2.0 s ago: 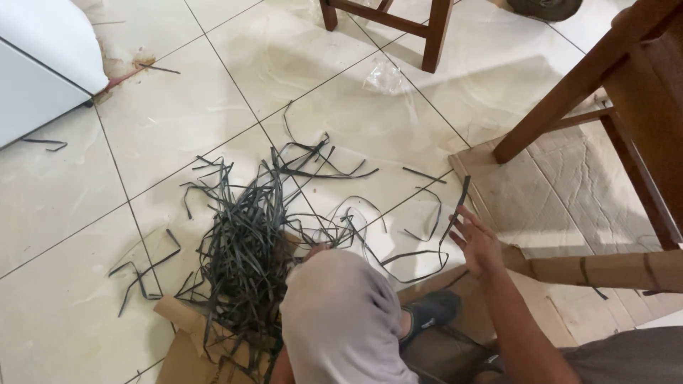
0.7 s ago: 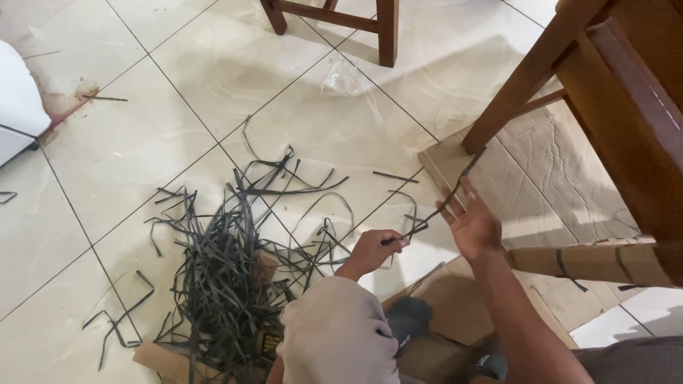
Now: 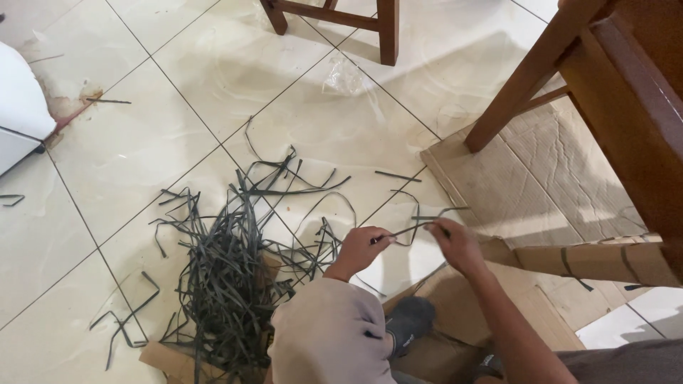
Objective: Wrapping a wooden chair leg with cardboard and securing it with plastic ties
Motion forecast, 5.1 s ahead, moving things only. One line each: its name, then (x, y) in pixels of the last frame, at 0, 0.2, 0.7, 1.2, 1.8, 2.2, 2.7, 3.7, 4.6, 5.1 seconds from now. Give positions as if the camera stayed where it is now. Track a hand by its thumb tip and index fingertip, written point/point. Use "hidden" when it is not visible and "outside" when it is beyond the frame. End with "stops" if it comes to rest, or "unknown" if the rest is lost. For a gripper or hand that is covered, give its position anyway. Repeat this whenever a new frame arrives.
dark plastic tie strip with a wide end: (418, 225) (443, 208) (473, 229) stops
thin dark plastic tie strip: hidden hidden hidden (341, 257) (329, 243) (345, 237) (370, 220) (371, 228) (387, 226) (389, 238)
left hand: (391, 240)/(392, 237) (362, 226)/(361, 224) (375, 219)/(366, 194) (331, 233)/(329, 216) (341, 261)/(340, 246) (340, 224)/(341, 214) (333, 248)/(338, 236) (366, 226)/(362, 202) (375, 233)/(377, 222) (390, 230)/(388, 232)
right hand: (429, 230)/(430, 226) (498, 206)/(494, 211) (428, 233)/(435, 213) (390, 255)/(389, 240) (376, 277)/(372, 265) (374, 242)/(371, 236) (419, 218)/(413, 216) (383, 230)/(382, 223) (408, 208)/(394, 214) (393, 244)/(397, 258)

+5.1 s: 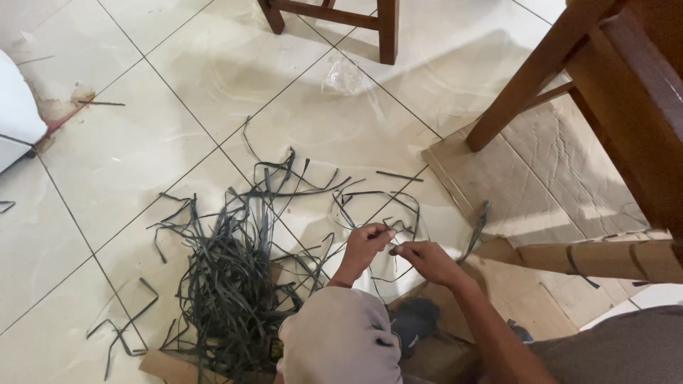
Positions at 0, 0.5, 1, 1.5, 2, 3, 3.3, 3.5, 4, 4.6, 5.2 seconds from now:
thin dark plastic tie strip: (393, 241) (432, 250) (495, 246) (552, 289) (537, 269) (518, 261) (520, 262) (516, 263) (514, 265) (508, 264) (505, 271)
left hand: (394, 233)/(391, 234) (431, 239)/(426, 236) (477, 199)/(475, 195) (507, 206)/(506, 197) (536, 229)/(530, 231) (512, 230)/(519, 219) (521, 232)/(530, 232) (516, 244)/(518, 247) (510, 235)/(510, 237) (473, 244)/(479, 246) (505, 267)/(496, 272)
right hand: (397, 247)/(401, 261) (435, 265)/(436, 264) (508, 265)/(501, 275) (560, 315)/(554, 313) (550, 283)/(547, 279) (531, 268)/(525, 262) (522, 268)/(525, 261) (513, 269)/(515, 265) (518, 272)/(512, 262) (531, 276)/(537, 265) (506, 283)/(504, 279)

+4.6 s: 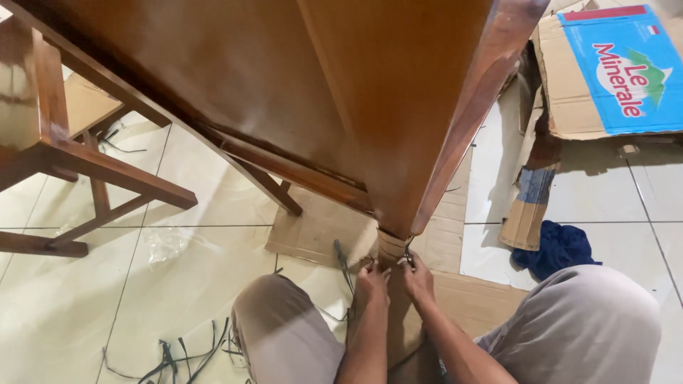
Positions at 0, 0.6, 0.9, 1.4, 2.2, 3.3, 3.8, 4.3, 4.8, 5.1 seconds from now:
left hand: (367, 265)/(373, 262) (394, 267)/(394, 274) (397, 267)/(392, 270) (390, 272)/(393, 273) (377, 273)/(384, 273) (387, 262)/(378, 262) (380, 252)/(371, 258) (386, 261)/(372, 258) (389, 268)/(391, 270) (380, 266)/(380, 262)
right hand: (405, 264)/(406, 250) (404, 279)/(402, 275) (399, 283)/(395, 280) (398, 264)/(396, 261) (392, 263)/(393, 266) (394, 269)/(392, 271) (394, 267)/(393, 268) (394, 270)/(391, 267) (398, 271)/(395, 267) (402, 268)/(400, 267)

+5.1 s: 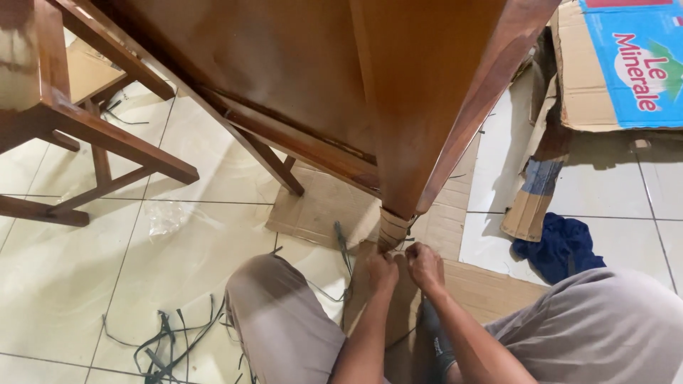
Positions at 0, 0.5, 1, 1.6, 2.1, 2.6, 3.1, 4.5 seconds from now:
right hand: (407, 255)/(406, 254) (415, 242)/(416, 244) (405, 257)/(403, 253) (405, 250)/(404, 253) (410, 253)/(406, 249) (401, 252)/(399, 244) (398, 253)/(395, 246) (401, 252)/(401, 248)

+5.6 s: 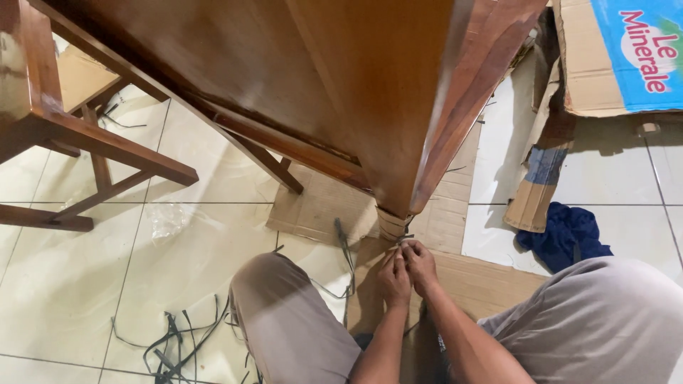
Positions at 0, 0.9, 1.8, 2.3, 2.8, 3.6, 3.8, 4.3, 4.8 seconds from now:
left hand: (396, 253)/(402, 253) (397, 246)/(393, 255) (398, 245)/(395, 244) (394, 246)/(387, 246) (404, 246)/(403, 247) (399, 246)/(401, 252) (403, 247)/(401, 245) stops
right hand: (403, 245)/(400, 243) (403, 247)/(400, 244) (414, 247)/(415, 242) (415, 246)/(418, 243) (412, 251)/(410, 245) (411, 255)/(405, 253) stops

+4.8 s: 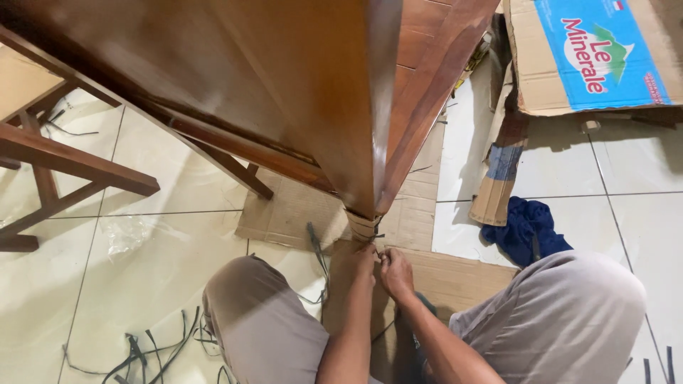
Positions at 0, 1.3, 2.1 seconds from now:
thin dark plastic tie strip: (378, 254) (360, 246) (360, 246)
left hand: (372, 243)/(371, 246) (343, 226)/(341, 226) (132, 97)/(142, 88)
right hand: (384, 258)/(380, 258) (390, 212)/(388, 202) (389, 186)/(367, 160)

